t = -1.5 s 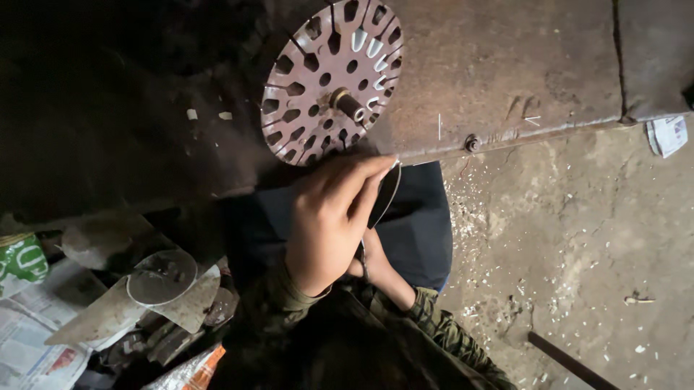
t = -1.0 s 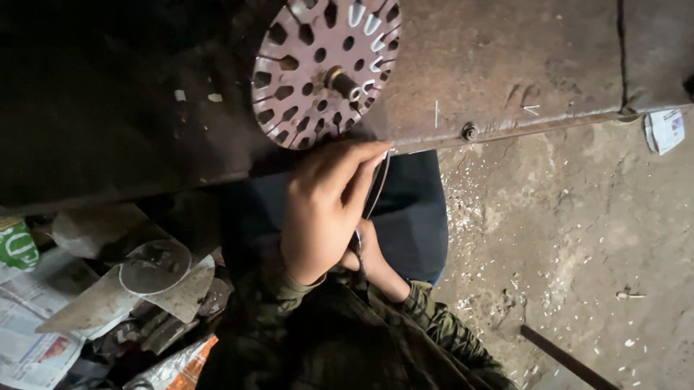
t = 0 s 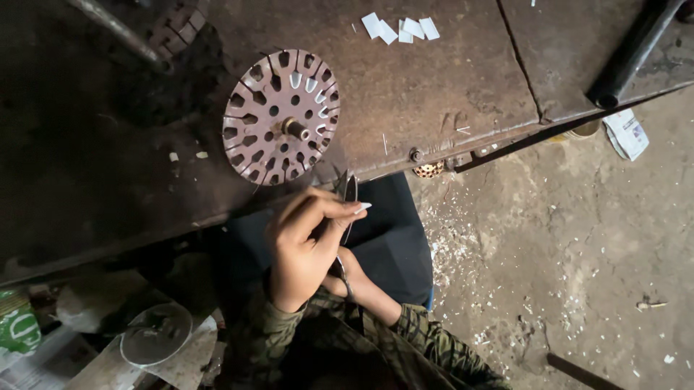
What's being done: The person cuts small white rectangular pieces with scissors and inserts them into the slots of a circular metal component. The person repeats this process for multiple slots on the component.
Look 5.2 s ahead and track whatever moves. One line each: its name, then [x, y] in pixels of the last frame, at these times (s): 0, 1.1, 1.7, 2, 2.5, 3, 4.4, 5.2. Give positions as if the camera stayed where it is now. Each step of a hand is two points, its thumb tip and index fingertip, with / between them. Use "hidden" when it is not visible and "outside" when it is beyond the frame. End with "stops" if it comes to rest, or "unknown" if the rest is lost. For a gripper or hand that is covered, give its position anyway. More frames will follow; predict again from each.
large metal scissors: [343, 241] [309, 246] [320, 247] [318, 251] [333, 253] [334, 253] [337, 252] [344, 246]
small white rectangular piece: [363, 207] hidden hidden [326, 190] [346, 193] [326, 193] [325, 194] [347, 190]
left hand: [356, 211]/[353, 204] [314, 193]/[317, 188] [318, 198]/[314, 192] [324, 200]/[319, 192] [340, 195]/[342, 184] [314, 194]/[316, 181] [316, 194]/[317, 181] [336, 201]/[338, 185]
right hand: [315, 275]/[309, 254] [305, 283]/[299, 249] [320, 293]/[304, 254] [320, 300]/[304, 261] [317, 298]/[308, 269] [315, 295]/[306, 271] [320, 289]/[317, 283] [318, 289]/[311, 255]

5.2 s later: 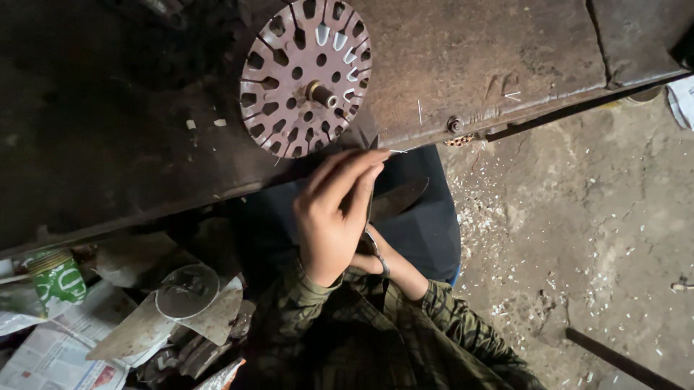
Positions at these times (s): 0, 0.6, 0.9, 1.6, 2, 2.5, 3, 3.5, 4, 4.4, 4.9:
large metal scissors: [371, 219] [367, 219] [368, 219] [367, 221] [370, 221] [384, 306] [368, 300] stops
small white rectangular piece: [386, 155] [367, 159] [373, 158] [370, 159] [377, 159] [445, 252] [439, 229] [440, 230] [436, 230] [440, 237] [433, 225]
left hand: [373, 165]/[378, 149] [363, 159]/[363, 143] [362, 159]/[366, 146] [358, 161]/[366, 146] [370, 160]/[375, 146] [434, 259]/[431, 248] [427, 237]/[428, 224] [427, 237]/[431, 229] [428, 234]/[427, 232] [429, 241]/[434, 239] [429, 228]/[417, 233]
right hand: [340, 258]/[337, 224] [340, 259]/[336, 227] [341, 260]/[335, 237] [343, 253]/[344, 250] [344, 251]/[344, 245] [392, 313]/[388, 288] [442, 240]/[449, 234] [445, 243]/[446, 234] [438, 241]/[438, 234] [450, 240]/[446, 239] [441, 240]/[443, 231]

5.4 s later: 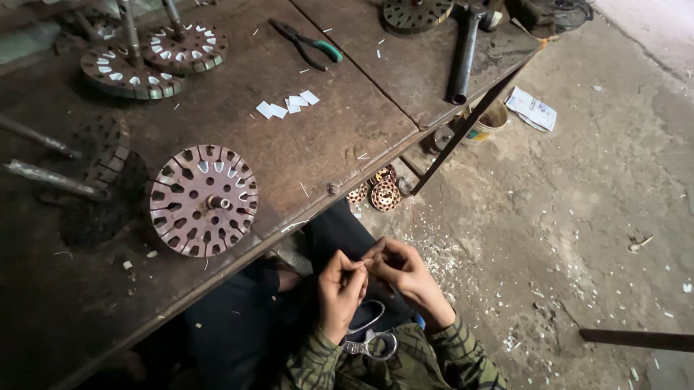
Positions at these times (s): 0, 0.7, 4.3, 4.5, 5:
small white rectangular piece: [363, 261] [267, 269] [257, 247] [242, 188] [213, 168]
left hand: [364, 267]/[356, 274] [259, 265]/[254, 267] [201, 222]/[166, 190] [201, 219]/[165, 185] [196, 214]/[170, 184]
right hand: [374, 265]/[370, 262] [285, 271]/[279, 263] [268, 263]/[265, 241] [247, 206]/[250, 187] [220, 177]/[236, 171]

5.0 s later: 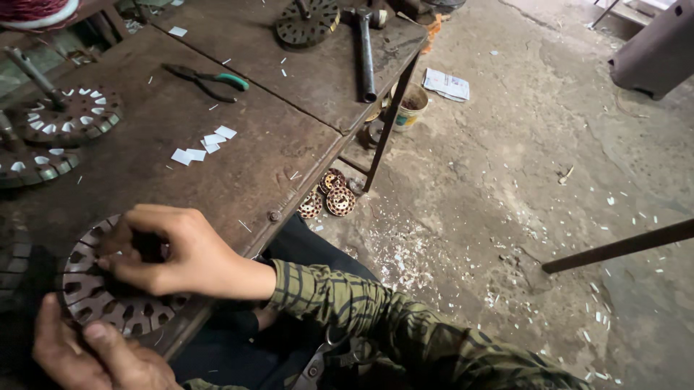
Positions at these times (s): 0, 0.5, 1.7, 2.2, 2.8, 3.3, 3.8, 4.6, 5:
round slotted metal stator with shaft: [121, 280] [120, 276] [135, 281] [140, 279] [122, 304] [147, 281] [196, 297] [226, 302] [228, 304]
small white rectangular piece: [102, 263] [108, 252] hidden hidden hidden hidden [158, 306] [174, 315] [182, 320]
left hand: [91, 323]/[56, 299] [90, 322]/[59, 301] [112, 315]/[78, 297] [122, 329]/[95, 299] [129, 313]/[98, 286] [115, 328]/[70, 310] [185, 317]/[127, 309] [201, 328]/[175, 317] [200, 333]/[162, 333]
right hand: [114, 270]/[133, 256] [118, 258]/[142, 242] [124, 262]/[115, 222] [107, 258]/[97, 229] [115, 293]/[78, 252] [143, 268]/[115, 249] [212, 297]/[166, 283] [246, 288]/[179, 303] [246, 288]/[180, 301]

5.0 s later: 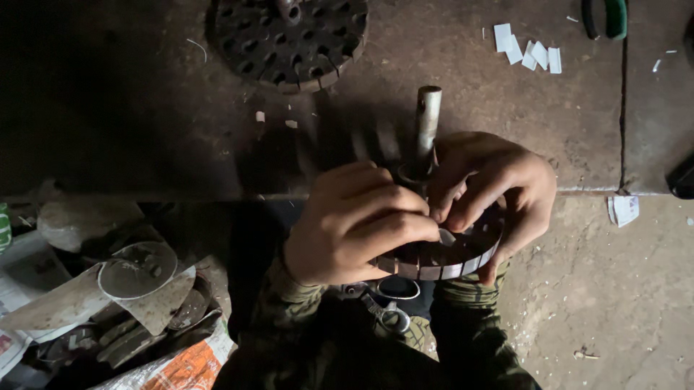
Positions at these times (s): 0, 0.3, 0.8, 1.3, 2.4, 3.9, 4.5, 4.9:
large metal scissors: [367, 294] [367, 294] [367, 294] [367, 294] [367, 294] [515, 322] [431, 253] [410, 255]
round slotted metal stator with shaft: [442, 236] [441, 238] [440, 232] [438, 218] [443, 111] stops
small white rectangular piece: [554, 61] [554, 61] [554, 61] [554, 61] hidden [545, 74] [490, 176] [499, 186]
left hand: [432, 255]/[430, 228] [441, 252]/[440, 231] [435, 255]/[439, 226] [445, 246]/[445, 214] [383, 120]/[356, 81] [554, 126]/[582, 85] [506, 192]/[550, 156] [508, 190]/[534, 174]
right hand: [497, 277]/[465, 224] [496, 281]/[460, 225] [493, 273]/[461, 219] [493, 252]/[464, 196] [516, 49]/[507, 64] [498, 354]/[465, 338] [410, 289]/[392, 281] [384, 282]/[379, 237]

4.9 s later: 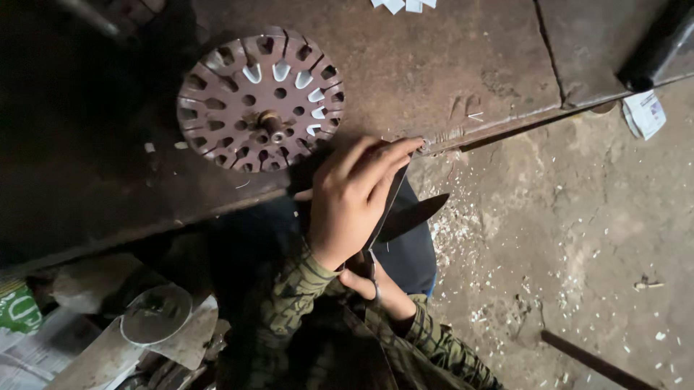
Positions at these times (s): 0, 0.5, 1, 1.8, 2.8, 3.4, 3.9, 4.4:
large metal scissors: [372, 241] [378, 242] [375, 292] [385, 249] [385, 256] [374, 254] [379, 245] [370, 247]
left hand: [397, 161]/[412, 138] [404, 159]/[406, 146] [411, 175]/[413, 150] [394, 171]/[399, 147] [406, 192]/[403, 161] [395, 171]/[395, 153] [401, 175]/[401, 154] [399, 166]/[402, 157]
right hand: [343, 275]/[339, 230] [324, 278]/[319, 247] [325, 279]/[319, 248] [336, 284]/[331, 254] [333, 290]/[325, 250] stops

